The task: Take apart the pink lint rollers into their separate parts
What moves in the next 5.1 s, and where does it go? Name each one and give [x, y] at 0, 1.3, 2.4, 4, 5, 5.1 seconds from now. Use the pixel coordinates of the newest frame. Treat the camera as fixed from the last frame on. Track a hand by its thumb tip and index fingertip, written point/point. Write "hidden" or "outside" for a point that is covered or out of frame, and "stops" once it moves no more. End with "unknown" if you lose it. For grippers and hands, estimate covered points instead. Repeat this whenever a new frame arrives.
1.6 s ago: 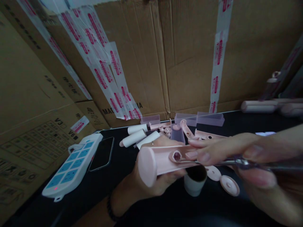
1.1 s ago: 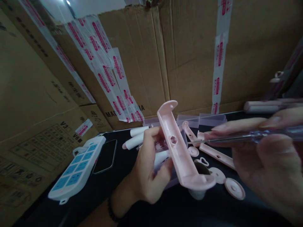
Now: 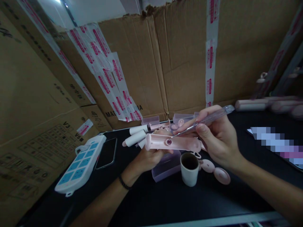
pink roller frame: [173, 143] [173, 146] [173, 146] [168, 138] [169, 134] [170, 135]
clear-handled screwdriver: [205, 121] [203, 122] [206, 122] [234, 150] [180, 135] [181, 134]
left hand: [171, 148]/[171, 153] [173, 156]/[175, 146] [174, 154]/[173, 154] [178, 151]/[173, 146] [179, 145]/[173, 138] [180, 147]/[173, 137]
right hand: [197, 126]/[201, 121] [198, 127]/[201, 121] [200, 128]/[205, 122] [189, 156]/[188, 153] [174, 155]/[167, 135] [174, 149]/[168, 134]

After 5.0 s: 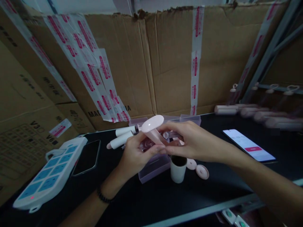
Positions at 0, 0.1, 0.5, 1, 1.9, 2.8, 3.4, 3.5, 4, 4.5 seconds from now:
pink roller frame: [156, 134] [156, 134] [184, 121] [192, 132] [185, 132] hidden hidden hidden hidden hidden
clear-handled screwdriver: [167, 136] [167, 135] hidden hidden hidden [198, 132] stops
translucent purple roller handle: [147, 144] [147, 144] [135, 123] [141, 127] [149, 132] [158, 136] [159, 140] [159, 140] [156, 144] [155, 143]
pink heart-loop handle cap: hidden hidden hidden [161, 129] [168, 125] [164, 134] [165, 139] [165, 139] [164, 142] [163, 141]
left hand: [166, 145]/[160, 140] [166, 148]/[161, 139] [136, 123]/[138, 116] [139, 123]/[135, 120] [151, 134]/[142, 134] [159, 142]/[160, 135] [165, 145]/[158, 138] [165, 145]/[158, 138] [163, 148]/[163, 153] [163, 148]/[159, 154]
right hand: [161, 155]/[154, 136] [161, 150]/[156, 136] [186, 128]/[191, 126] [192, 135]/[190, 130] unknown

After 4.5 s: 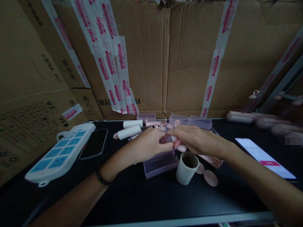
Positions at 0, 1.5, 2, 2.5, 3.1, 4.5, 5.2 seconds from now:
translucent purple roller handle: [165, 139] [175, 135] [177, 135] [175, 138] [174, 136] [156, 137] [159, 137]
pink heart-loop handle cap: [174, 138] [181, 133] [181, 135] [179, 137] [179, 134] [200, 156] [198, 153]
left hand: [173, 145]/[168, 151] [174, 136]/[173, 132] [171, 135]/[171, 136] [176, 141]/[168, 139] [172, 138]/[169, 136] [158, 137]/[160, 132] [155, 138]/[155, 134]
right hand: [180, 141]/[165, 139] [180, 140]/[179, 142] [181, 141]/[182, 145] [182, 144]/[183, 146] [177, 140]/[176, 141] [199, 159]/[199, 160] [196, 155]/[193, 155]

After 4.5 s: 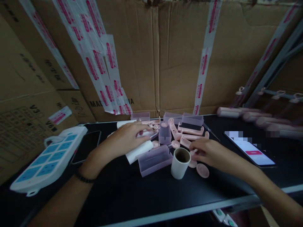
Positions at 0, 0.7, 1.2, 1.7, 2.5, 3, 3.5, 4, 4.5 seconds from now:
white lint paper roll: [180, 163] [180, 163] [180, 163] [180, 163] [180, 163] [180, 163] [180, 163] [181, 161] [191, 156]
translucent purple roller cover: [155, 161] [155, 161] [155, 161] [148, 157] [139, 151] [140, 149] [140, 150] [134, 149] [134, 149]
white lint paper roll: hidden [141, 136] [139, 136] [119, 135] stops
left hand: [152, 136]/[154, 132] [149, 137]/[149, 134] [148, 128]/[147, 124] unknown
right hand: [192, 154]/[192, 155] [189, 151]/[186, 151] [190, 150]/[186, 148] [190, 151]/[187, 148] [190, 148]/[189, 150] [189, 157]/[181, 147] [191, 154]/[182, 146] [193, 159]/[183, 143] [189, 167]/[180, 146]

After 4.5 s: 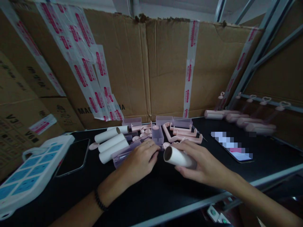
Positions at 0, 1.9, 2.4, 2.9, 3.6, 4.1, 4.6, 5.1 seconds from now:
white lint paper roll: [180, 158] [197, 121] stops
pink lint roller with heart-loop handle: [214, 115] [214, 115] [212, 115] [225, 92] [155, 173] [150, 172] [149, 176] [146, 151]
translucent purple roller cover: [214, 115] [214, 115] [212, 117] [224, 93] [155, 180] [148, 184] [144, 190] [150, 159]
left hand: [157, 153]/[163, 152] [163, 169]/[167, 166] [163, 168]/[167, 166] [163, 162]/[169, 162] [162, 145]/[163, 138] [164, 147]/[166, 146] [166, 149]/[164, 149] [131, 123]/[136, 132]

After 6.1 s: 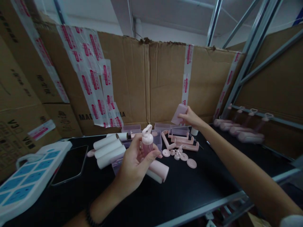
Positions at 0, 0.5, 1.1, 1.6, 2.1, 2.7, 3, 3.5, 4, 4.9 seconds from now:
pink lint roller with heart-loop handle: [152, 165] [151, 166] [149, 163] [150, 187] [159, 149] [160, 160] [164, 163] [164, 163] [160, 158] [156, 162]
translucent purple roller cover: [179, 115] [181, 126] [180, 131] stops
left hand: [158, 149]/[152, 144] [154, 140]/[147, 137] [141, 131]/[140, 137] [156, 143]/[157, 147] [153, 157]/[151, 133] [168, 168]/[164, 154] [171, 171]/[168, 156] [172, 170]/[168, 155] [173, 164]/[163, 152] [162, 151]/[155, 145]
right hand: [177, 113]/[177, 111] [181, 124]/[182, 120] [182, 135]/[184, 124] [168, 201]/[151, 169] [169, 153]/[156, 140] [169, 167]/[162, 156] [175, 168]/[167, 161] [174, 169]/[164, 149] [170, 160]/[163, 142] [162, 142]/[162, 145]

